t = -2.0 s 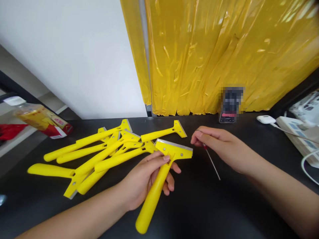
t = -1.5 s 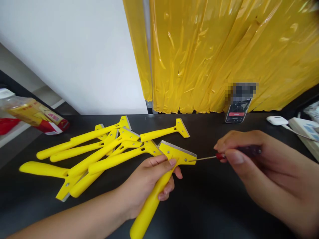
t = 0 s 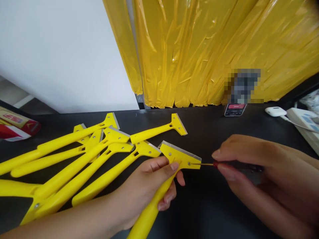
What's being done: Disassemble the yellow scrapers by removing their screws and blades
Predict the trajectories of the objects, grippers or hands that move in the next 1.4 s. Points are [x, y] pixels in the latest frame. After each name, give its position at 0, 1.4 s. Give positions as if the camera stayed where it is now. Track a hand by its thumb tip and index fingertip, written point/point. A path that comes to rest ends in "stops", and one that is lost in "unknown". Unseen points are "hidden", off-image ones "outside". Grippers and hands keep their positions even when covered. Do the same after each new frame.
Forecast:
small red-handled screwdriver: [222, 165] [226, 173]
right hand: [219, 169]/[212, 164] [228, 178]/[218, 167]

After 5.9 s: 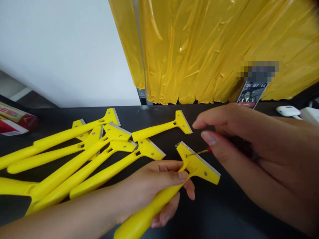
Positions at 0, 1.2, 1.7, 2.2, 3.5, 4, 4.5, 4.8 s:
yellow scraper: [164, 196] [164, 196] [164, 197] [162, 200] [165, 206] [167, 206] [163, 205] [158, 192]
small red-handled screwdriver: [214, 149] hidden [211, 145] [246, 121] [232, 209] [232, 209] [232, 209] [239, 210]
left hand: [190, 172]/[193, 196] [189, 172]/[193, 196] [190, 173]/[192, 195] [188, 172]/[191, 195] [192, 178]/[197, 194] [196, 184]/[201, 197] [192, 176]/[190, 186] [179, 161]/[183, 174]

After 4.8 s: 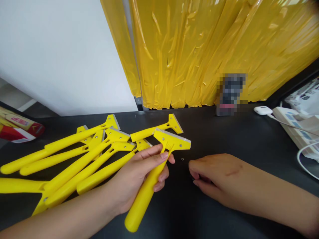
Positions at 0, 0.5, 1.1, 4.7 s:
yellow scraper: [154, 176] [162, 162] [169, 160] [284, 155]
small red-handled screwdriver: [212, 183] [219, 182] [219, 182] [215, 149]
yellow scraper: [156, 129] [156, 129] [156, 129] [51, 154]
left hand: [169, 152]/[173, 162] [171, 167]/[179, 158] [168, 169]/[170, 156] [98, 155]/[99, 154]
right hand: [204, 181]/[204, 183] [191, 140]/[196, 156] [181, 155]/[190, 156] [212, 152]/[212, 149]

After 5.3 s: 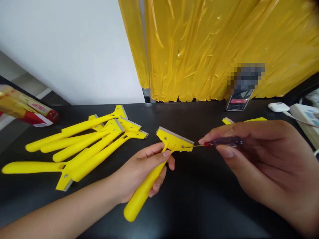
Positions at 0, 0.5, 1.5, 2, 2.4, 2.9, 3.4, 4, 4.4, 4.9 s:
small red-handled screwdriver: [212, 144] [215, 147] [209, 143] [184, 145] [189, 139] [196, 133] [195, 130] [188, 136] [192, 132] [193, 133]
left hand: [172, 151]/[172, 164] [173, 152]/[171, 164] [171, 153]/[166, 162] [170, 151]/[165, 165] [169, 149]/[166, 165] [168, 149]/[169, 159] [166, 153]/[169, 161] [166, 152]/[163, 159] stops
right hand: [214, 148]/[210, 140] [214, 150]/[209, 147] [211, 145]/[207, 139] [191, 135]/[187, 140] [193, 132]/[182, 122] [197, 130]/[186, 126] [196, 126]/[191, 125] [193, 128]/[188, 126] [195, 127]/[182, 120] [195, 131]/[184, 121]

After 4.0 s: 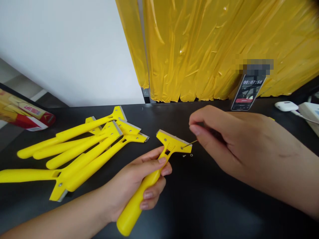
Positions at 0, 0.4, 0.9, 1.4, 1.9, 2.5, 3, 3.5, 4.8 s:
small red-handled screwdriver: [193, 142] [199, 137] [199, 139] [196, 138] [193, 138] [199, 145] [199, 141] [192, 138] [194, 139]
yellow scraper: [150, 182] [150, 182] [150, 182] [150, 183] [151, 186] [156, 193] [154, 189] stops
left hand: [169, 159]/[165, 166] [169, 160]/[165, 168] [169, 159]/[164, 166] [169, 159]/[163, 167] [172, 164]/[165, 168] [178, 175]/[171, 185] [175, 169]/[169, 176] [175, 168]/[168, 174] [174, 167]/[167, 172]
right hand: [200, 134]/[193, 130] [202, 132]/[187, 123] [202, 136]/[189, 125] unknown

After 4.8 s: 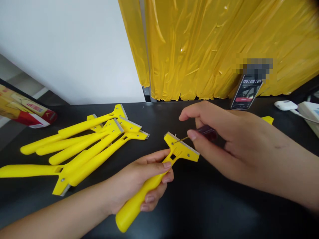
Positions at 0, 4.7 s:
small red-handled screwdriver: [193, 135] [227, 158]
yellow scraper: [153, 182] [286, 149]
left hand: [174, 163]/[167, 168] [115, 142]/[110, 140]
right hand: [198, 135]/[184, 121] [207, 142]/[215, 144]

